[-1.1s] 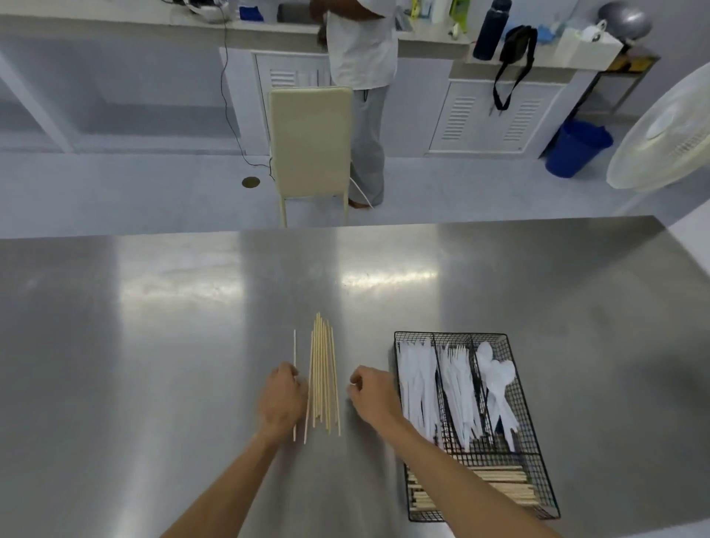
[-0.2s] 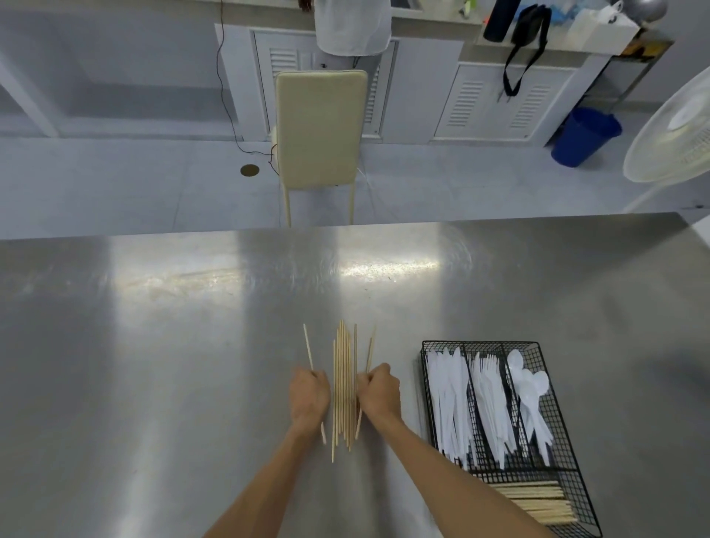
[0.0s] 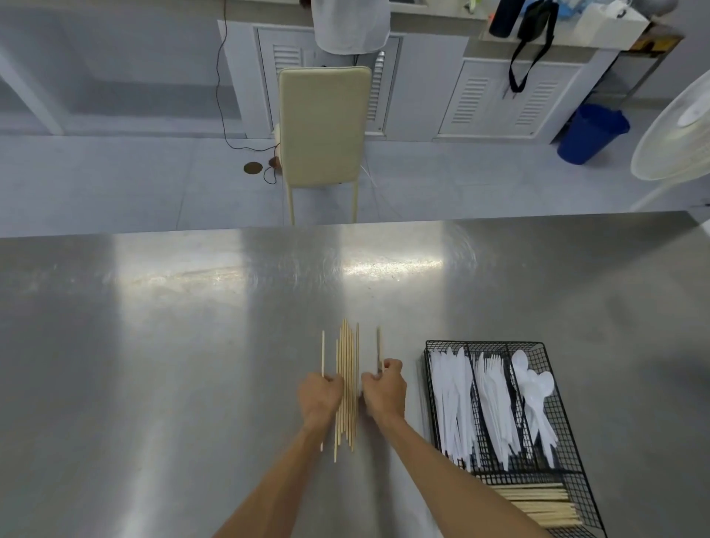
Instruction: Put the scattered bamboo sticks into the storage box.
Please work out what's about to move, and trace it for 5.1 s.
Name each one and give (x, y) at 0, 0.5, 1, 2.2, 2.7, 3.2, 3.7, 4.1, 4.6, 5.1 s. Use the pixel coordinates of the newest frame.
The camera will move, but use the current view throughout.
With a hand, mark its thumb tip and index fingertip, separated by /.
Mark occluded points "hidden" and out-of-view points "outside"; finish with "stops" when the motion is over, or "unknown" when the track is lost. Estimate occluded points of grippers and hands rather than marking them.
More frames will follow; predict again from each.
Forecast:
bunch of bamboo sticks: (323, 388) (326, 388) (316, 377) (325, 381) (317, 359) (328, 376) (326, 374) (337, 373) (384, 426) (422, 439)
bunch of bamboo sticks: (379, 377) (370, 378) (376, 371) (364, 371) (378, 361) (360, 380) (366, 379) (408, 368) (517, 485) (510, 500)
left hand: (336, 379)/(338, 393) (336, 383)/(338, 394) (318, 362)/(324, 367) (341, 373)/(339, 376) (328, 354)/(332, 362) (348, 369)/(346, 371) (349, 373)/(343, 373) (350, 376)/(346, 386) (399, 428)/(406, 422) (438, 448)/(448, 441)
right hand: (369, 375)/(376, 369) (360, 377)/(356, 379) (373, 372)/(368, 372) (350, 377)/(349, 378) (374, 358)/(369, 363) (345, 374)/(347, 379) (356, 376)/(363, 384) (403, 369)/(401, 375) (537, 506)/(526, 503) (541, 510)/(540, 517)

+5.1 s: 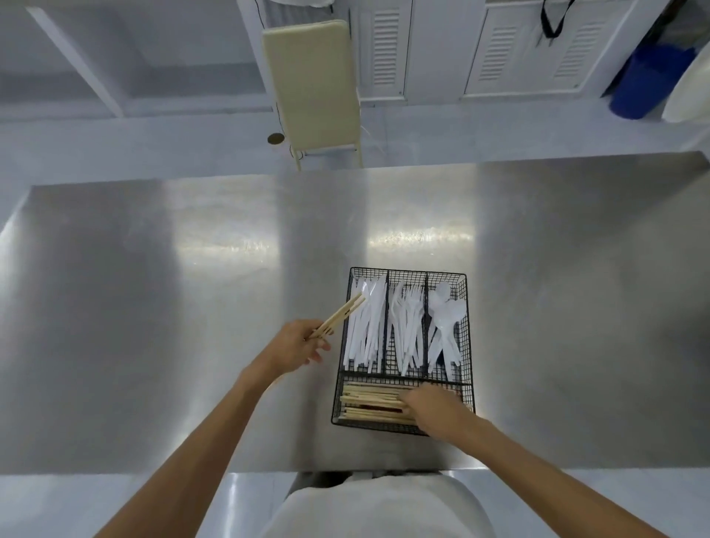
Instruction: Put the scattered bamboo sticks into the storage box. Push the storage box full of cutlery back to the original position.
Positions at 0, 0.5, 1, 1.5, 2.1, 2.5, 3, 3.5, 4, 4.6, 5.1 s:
black wire cutlery basket: (405, 349) (405, 349) (403, 351) (404, 348) (404, 348) (404, 348) (404, 348) (403, 348) (407, 344) (505, 281) (598, 214)
bunch of bamboo sticks: (314, 335) (313, 349) (376, 363) (411, 393) (393, 397) (398, 403) stops
left hand: (319, 339)/(330, 335) (313, 351)/(331, 350) (370, 366)/(384, 367) (417, 395)/(425, 397) (397, 398)/(408, 391) (403, 402)/(407, 397) (374, 393)/(366, 385) (337, 400)/(347, 392) (341, 395)/(351, 381) (452, 336)/(456, 323) (562, 250)/(558, 248)
right hand: (415, 405)/(414, 411) (397, 402)/(406, 404) (457, 387)/(459, 357) (479, 417)/(481, 392) (455, 410)/(450, 406) (463, 423)/(465, 424) (462, 411)/(470, 406) (467, 413)/(460, 403) (478, 403)/(464, 400) (581, 343)/(571, 340) (674, 255)/(660, 254)

